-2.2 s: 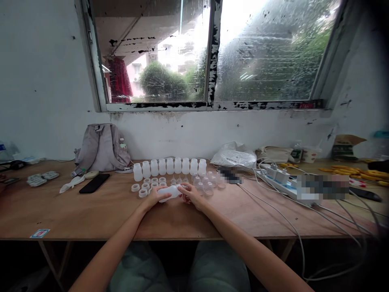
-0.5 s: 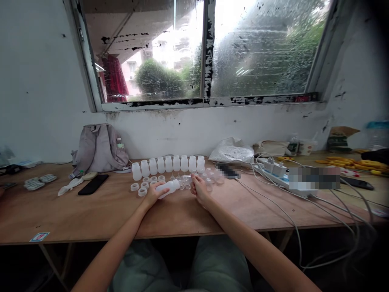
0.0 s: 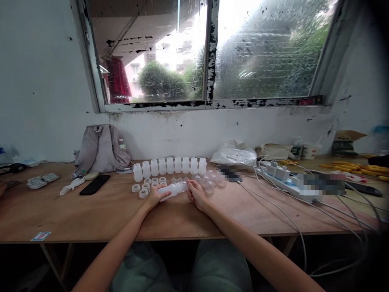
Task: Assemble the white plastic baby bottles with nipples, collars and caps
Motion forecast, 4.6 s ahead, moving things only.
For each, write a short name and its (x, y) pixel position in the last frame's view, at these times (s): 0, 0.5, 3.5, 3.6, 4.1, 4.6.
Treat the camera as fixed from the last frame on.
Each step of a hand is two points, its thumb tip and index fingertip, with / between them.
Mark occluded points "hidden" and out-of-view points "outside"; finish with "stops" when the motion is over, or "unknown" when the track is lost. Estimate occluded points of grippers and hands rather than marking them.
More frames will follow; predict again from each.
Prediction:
white plastic baby bottle: (167, 191) (168, 192) (131, 179) stops
white collar with nipple: (178, 188) (179, 189) hidden hidden (130, 169) (130, 169)
clear dome cap: (184, 187) (185, 188) hidden hidden (129, 166) (129, 166)

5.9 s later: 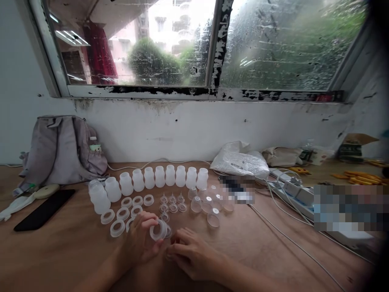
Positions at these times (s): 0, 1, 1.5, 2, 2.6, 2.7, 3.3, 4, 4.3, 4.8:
white plastic baby bottle: (113, 190) (113, 190) (113, 190) (113, 190) (113, 190) (113, 190) (113, 190) (113, 190) (113, 190) (121, 187)
white screw collar ring: (158, 230) (161, 223) (165, 229) (172, 235) (172, 234) (172, 236) (179, 229) (184, 226) (186, 223) (186, 217)
clear silicone nipple: (170, 253) (170, 242) (173, 236) (171, 235) (173, 232) (172, 235) (178, 227) (182, 223) (185, 221) (186, 216)
left hand: (157, 238)/(158, 224) (160, 232)/(164, 220) (165, 239)/(168, 225) (170, 246)/(174, 221) (169, 228)/(172, 234) (170, 228)/(172, 233) (173, 237)/(177, 231) (164, 229)/(171, 219) (125, 189)/(121, 179) (127, 183)/(124, 183)
right hand: (177, 256)/(167, 255) (172, 249)/(172, 241) (173, 241)/(173, 236) (185, 233)/(178, 214) (185, 245)/(171, 228) (183, 244)/(171, 231) (185, 231)/(184, 230) (189, 226)/(183, 220) (193, 227)/(179, 221) (190, 224)/(184, 214)

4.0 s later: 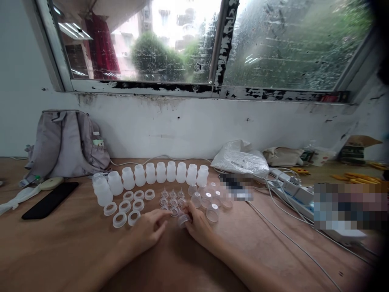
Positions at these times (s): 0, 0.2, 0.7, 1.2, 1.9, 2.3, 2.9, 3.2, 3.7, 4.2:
white plastic baby bottle: (115, 183) (115, 183) (124, 181) (172, 219) (170, 219) (169, 221) (167, 225) (174, 229) (177, 234) (167, 221)
white screw collar ring: (183, 220) (186, 218) (187, 213) (184, 213) (180, 212) (180, 214) (179, 216) (183, 224) (186, 228) (177, 211)
clear silicone nipple: (182, 217) (185, 215) (187, 210) (186, 210) (185, 209) (186, 211) (184, 214) (184, 212) (184, 209) (184, 206)
left hand: (165, 221)/(172, 212) (127, 182)/(123, 173) (130, 176)/(127, 176) (176, 228)/(172, 202) (174, 228)/(174, 209) (173, 229)/(175, 210) (172, 230)/(175, 213) (170, 241)/(181, 217) (173, 244)/(183, 219) (169, 226)/(170, 206)

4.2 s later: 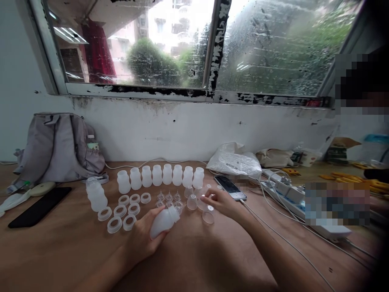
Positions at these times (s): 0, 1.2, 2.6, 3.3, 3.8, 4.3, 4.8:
white plastic baby bottle: (162, 223) (165, 227) (172, 230) (111, 184) (107, 191) stops
white screw collar ring: (173, 214) (177, 220) (172, 208) (109, 169) (108, 172) (107, 175) (107, 177)
clear silicone nipple: (179, 208) (183, 216) (172, 202) hidden hidden hidden hidden
clear dome cap: (208, 216) (184, 215) (172, 202) (108, 164) (107, 167) (107, 170) (106, 173)
white screw collar ring: (129, 222) (129, 222) (129, 222) (129, 222) (129, 222) (129, 222) (137, 216)
clear silicone nipple: (170, 214) (170, 214) (170, 214) (170, 214) (170, 214) (170, 214) (173, 226)
left hand: (165, 230)/(165, 209) (168, 235)/(170, 219) (167, 213)/(164, 192) (113, 166)/(108, 162) (109, 174)/(104, 171) (130, 193)/(126, 186) (139, 224)/(139, 221)
right hand: (199, 199)/(205, 204) (189, 212)/(187, 216) (183, 212)/(179, 214) (181, 218)/(178, 220) (179, 219)/(179, 221) (182, 215)/(180, 217) (175, 232)/(168, 230)

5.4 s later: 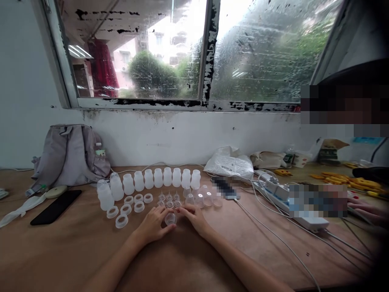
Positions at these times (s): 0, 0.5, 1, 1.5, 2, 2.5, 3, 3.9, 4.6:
white plastic baby bottle: (128, 184) (128, 184) (128, 184) (128, 184) (128, 184) (130, 184) (163, 217) (164, 214) (164, 217)
white screw collar ring: (171, 219) (172, 220) (176, 221) (180, 217) (181, 215) (183, 212) (181, 206) (177, 210) (178, 215)
clear silicone nipple: (171, 218) (172, 218) (176, 219) (180, 215) (181, 213) (183, 210) (181, 205) (181, 208) (181, 212)
left hand: (174, 225)/(175, 214) (177, 225)/(176, 212) (173, 211)/(175, 213) (174, 224)/(179, 212) (172, 213)/(175, 206) (131, 182)/(129, 180) (163, 204)/(165, 199) (169, 220)/(169, 207) (170, 224)/(172, 209)
right hand: (180, 207)/(176, 211) (180, 210)/(174, 210) (178, 220)/(176, 216) (182, 216)/(183, 213) (185, 215)/(180, 209) (185, 211)/(178, 210) (184, 203)/(178, 203) (182, 207)/(182, 203) (183, 204)/(190, 218)

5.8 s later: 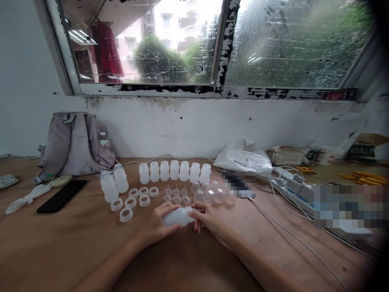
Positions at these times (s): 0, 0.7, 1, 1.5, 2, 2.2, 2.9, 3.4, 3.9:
white plastic baby bottle: (175, 217) (173, 215) (168, 209) (169, 212) (168, 216) (167, 216) (179, 215) (173, 209) (155, 191)
white screw collar ring: (189, 214) (186, 211) (181, 202) (183, 205) (182, 209) (182, 208) (187, 204) (172, 196) (151, 177)
clear silicone nipple: (192, 211) (193, 209) (187, 199) (189, 202) (189, 206) (188, 206) (190, 200) (172, 191) hidden
clear dome cap: (199, 196) (198, 199) (198, 194) (191, 201) (189, 205) (189, 205) (190, 200) (172, 191) (149, 171)
left hand: (181, 227)/(183, 208) (178, 222)/(179, 205) (173, 210)/(173, 198) (175, 212)/(175, 201) (175, 216)/(176, 206) (175, 215)/(175, 206) (183, 218)/(183, 203) (177, 212)/(172, 193) (155, 173)/(152, 169)
right hand: (188, 211)/(189, 212) (199, 195)/(200, 193) (205, 193)/(203, 190) (197, 201)/(194, 197) (195, 205)/(191, 200) (195, 205)/(190, 201) (197, 202)/(191, 192) (192, 207)/(188, 195) (192, 206)/(189, 196)

